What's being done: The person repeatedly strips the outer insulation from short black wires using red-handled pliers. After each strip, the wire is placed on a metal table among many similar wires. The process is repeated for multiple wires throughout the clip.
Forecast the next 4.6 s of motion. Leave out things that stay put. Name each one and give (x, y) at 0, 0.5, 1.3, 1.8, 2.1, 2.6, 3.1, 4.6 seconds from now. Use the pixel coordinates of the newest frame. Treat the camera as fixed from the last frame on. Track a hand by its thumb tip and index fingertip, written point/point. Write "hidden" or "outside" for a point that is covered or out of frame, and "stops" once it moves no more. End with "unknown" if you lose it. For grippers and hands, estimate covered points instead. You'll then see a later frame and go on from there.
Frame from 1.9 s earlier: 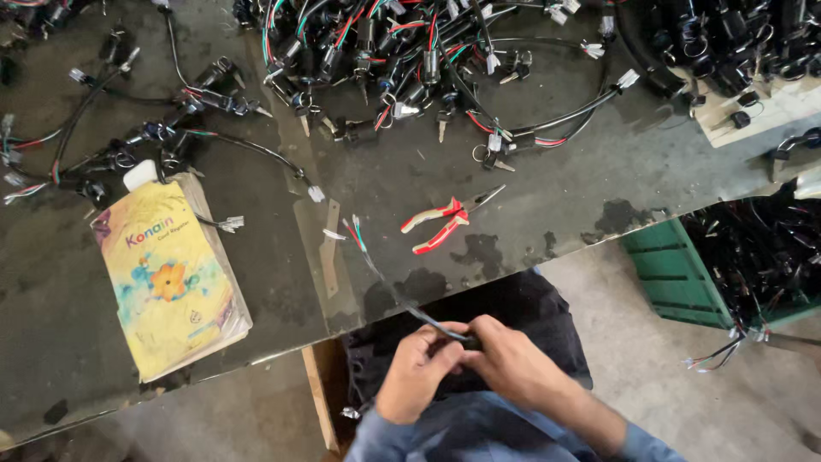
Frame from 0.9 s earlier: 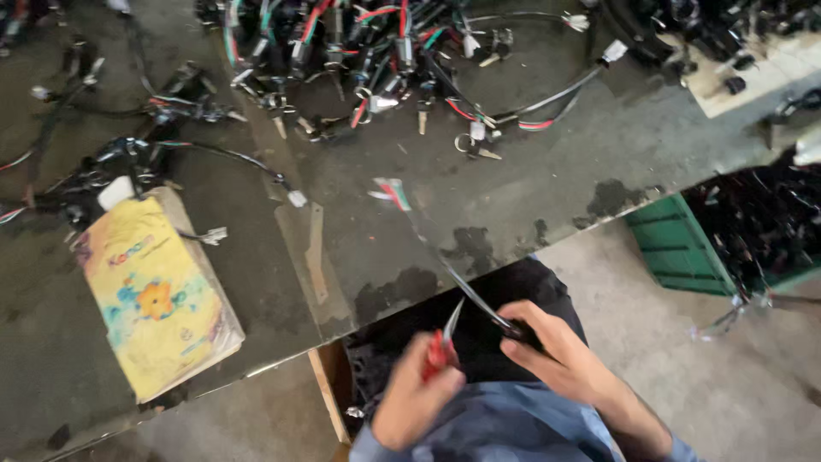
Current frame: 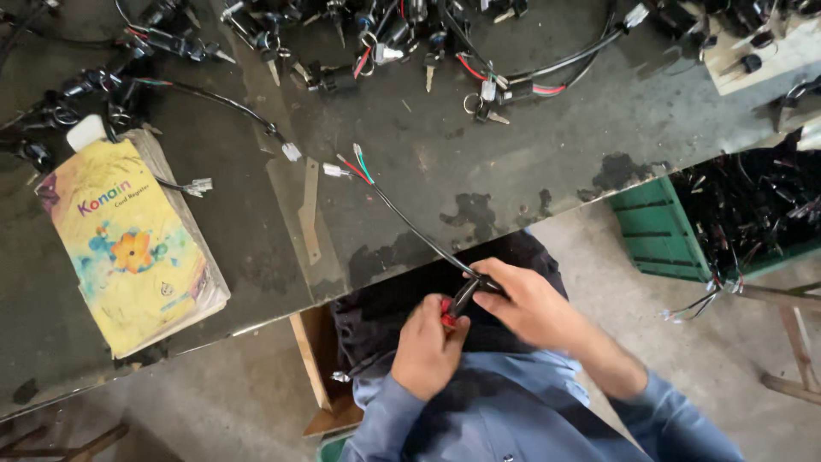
red-handled needle-nose pliers: (453, 308) (457, 303) (412, 286) (382, 209) (376, 217) stops
black wire with ignition switch: (436, 246) (435, 242) (692, 106) hidden hidden hidden hidden hidden
black wire with ignition switch: (559, 89) (559, 89) (559, 89) (562, 86) (650, 83) (462, 310) (483, 280) (410, 250)
left hand: (466, 317)/(450, 304) (474, 310)/(461, 302) (421, 290)/(404, 278) (421, 256)/(391, 226) (428, 282)/(411, 256) (420, 295)/(454, 300) (471, 313)/(471, 302) (435, 311)/(425, 288)
right hand: (475, 299)/(470, 274) (470, 294)/(477, 267) (560, 181)/(580, 168) (495, 127)/(529, 102) (608, 77)/(625, 65) (468, 358)/(455, 351) (491, 256)/(470, 272) (449, 325)/(443, 293)

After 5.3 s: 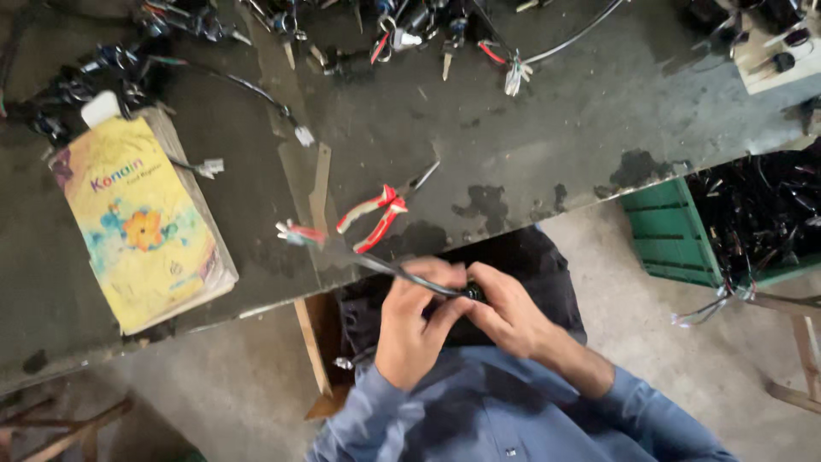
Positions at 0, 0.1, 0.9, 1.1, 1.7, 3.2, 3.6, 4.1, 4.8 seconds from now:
red-handled needle-nose pliers: (391, 203) (391, 203) (391, 203) (397, 213) (470, 295) (459, 296) (409, 201) (407, 190) (403, 188)
black wire with ignition switch: (410, 276) (401, 264) (445, 237) (457, 198) (426, 245) (417, 238) hidden hidden hidden
black wire with ignition switch: (541, 55) (541, 55) (541, 55) (541, 55) (541, 55) (541, 55) (541, 55) (566, 76) (596, 154)
bunch of black wired ignition switches: (413, 18) (413, 18) (413, 18) (413, 18) (413, 18) (413, 18) (413, 18) (413, 18) outside
left hand: (458, 296)/(451, 268) (464, 306)/(463, 279) (453, 300)/(432, 243) (406, 227)/(386, 202) (478, 306)/(472, 288) (470, 309)/(456, 298) (428, 218)/(398, 193) (430, 201)/(397, 175) (428, 203)/(396, 178)
right hand: (469, 303)/(466, 284) (470, 311)/(467, 288) (493, 305)/(481, 277) (485, 268)/(486, 241) (492, 292)/(478, 254) (465, 291)/(476, 261) (553, 71)/(577, 44) (554, 73)/(562, 57) (513, 4)/outside

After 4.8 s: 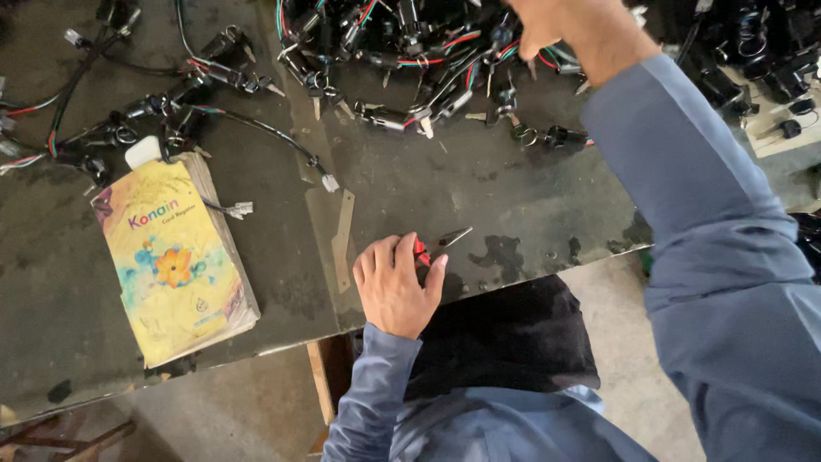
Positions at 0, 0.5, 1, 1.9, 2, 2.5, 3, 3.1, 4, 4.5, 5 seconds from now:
red-handled needle-nose pliers: (422, 252) (425, 256) (426, 258) (425, 211) (433, 216) (424, 230) stops
black wire with ignition switch: (577, 139) (577, 139) (577, 139) (688, 183) (697, 187) (535, 264) (490, 335) (503, 315) (386, 298) (398, 278) (401, 273)
bunch of black wired ignition switches: (443, 64) (422, 171) (415, 93) (488, 177) stops
left hand: (441, 259)/(411, 235) (445, 261)/(415, 237) (446, 260)/(416, 236) (440, 223)/(416, 197) (448, 240)/(417, 200) (512, 306)/(521, 290) (487, 353)/(488, 345) (477, 340)/(483, 353) (464, 331)/(450, 306) (460, 335)/(442, 306) (457, 335)/(441, 309)
right hand: (522, 73)/(524, 21) (494, 181)/(472, 133) (475, 84)/(465, 46) (648, 219)/(671, 210) (656, 227)/(683, 219) (498, 379)/(490, 355) (525, 293)/(508, 298) (530, 290)/(506, 281) (473, 339)/(468, 314) (469, 349)/(464, 321) (469, 346)/(463, 321)

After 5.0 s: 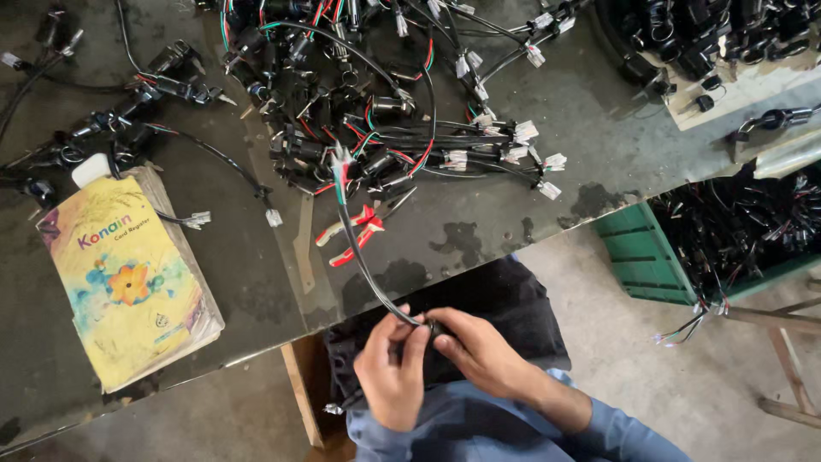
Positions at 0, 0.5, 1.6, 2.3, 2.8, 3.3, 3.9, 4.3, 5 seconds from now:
red-handled needle-nose pliers: (369, 221) (369, 221) (375, 253) (424, 343) (430, 342) (428, 340) (407, 329) (378, 236) (378, 236)
black wire with ignition switch: (369, 280) (360, 302) (441, 236) (394, 277) (394, 276) (390, 333) hidden hidden hidden
black wire with ignition switch: hidden hidden hidden hidden hidden hidden hidden (404, 163) (444, 288)
left hand: (422, 329)/(405, 306) (439, 343)/(437, 324) (388, 260)/(366, 245) (439, 350)/(429, 337) (445, 350)/(431, 342) (442, 331)/(431, 313) (416, 328)/(402, 315) (414, 189)/(400, 155) (442, 321)/(459, 326)
right hand: (435, 339)/(429, 317) (442, 347)/(446, 331) (475, 298)/(472, 273) (447, 326)/(439, 291) (456, 322)/(452, 295) (461, 367)/(461, 345) (517, 268)/(528, 257) (433, 322)/(438, 299) (455, 363)/(445, 336)

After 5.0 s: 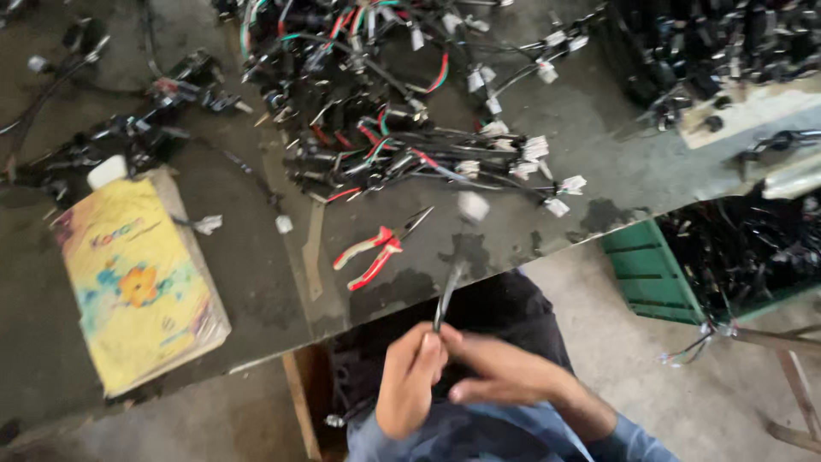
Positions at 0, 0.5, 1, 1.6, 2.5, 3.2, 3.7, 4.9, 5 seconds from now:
red-handled needle-nose pliers: (386, 244) (386, 244) (386, 244) (386, 244) (386, 244) (386, 244) (386, 244) (433, 359) (432, 357)
black wire with ignition switch: (444, 302) (495, 327) (413, 310) (358, 296) (380, 304) (374, 317) (403, 324) (404, 291) (405, 290)
left hand: (443, 334)/(459, 339) (470, 352)/(471, 351) (414, 350)/(433, 361) (419, 342)/(400, 317) (429, 355)/(413, 328) (433, 353)/(436, 337) (447, 359)/(440, 338) (440, 366)/(426, 357) (445, 366)/(430, 357)
right hand: (456, 376)/(446, 350) (483, 331)/(468, 332) (467, 371)/(448, 347) (436, 361)/(434, 346) (445, 369)/(434, 349) (444, 353)/(448, 336) (458, 363)/(451, 347) (458, 343)/(451, 320) (457, 345)/(450, 321)

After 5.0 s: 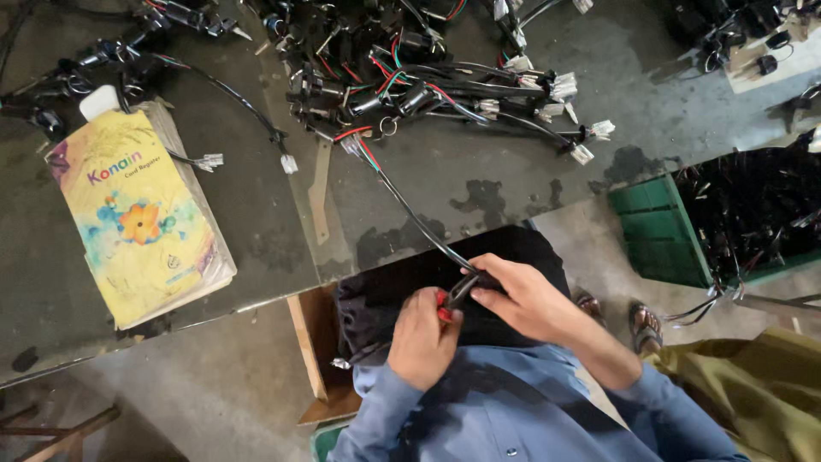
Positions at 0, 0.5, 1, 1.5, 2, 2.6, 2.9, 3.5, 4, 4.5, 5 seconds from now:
red-handled needle-nose pliers: (448, 304) (459, 295) (458, 288) (423, 209) (413, 191) (402, 170) stops
black wire with ignition switch: (426, 234) (421, 236) (418, 251) hidden hidden hidden hidden hidden hidden hidden hidden
black wire with ignition switch: (455, 108) (455, 108) (455, 108) (455, 108) (507, 86) (506, 291) (504, 291) (352, 282) (371, 243) (378, 253) (388, 257)
left hand: (458, 315)/(445, 304) (471, 303)/(456, 292) (469, 301)/(461, 280) (437, 230)/(421, 198) (491, 94)/(497, 84) (475, 312)/(478, 307) (483, 316)/(489, 307) (379, 294)/(406, 295) (444, 297)/(436, 277) (447, 297)/(434, 277) (464, 307)/(464, 279)
right hand: (475, 296)/(470, 271) (480, 288)/(485, 265) (488, 308)/(492, 285) (627, 164)/(654, 148) (572, 147)/(632, 88) (575, 225)/(540, 240) (530, 255)/(507, 267) (457, 309)/(454, 302) (454, 310)/(449, 283) (455, 307)/(449, 274) (469, 313)/(460, 284)

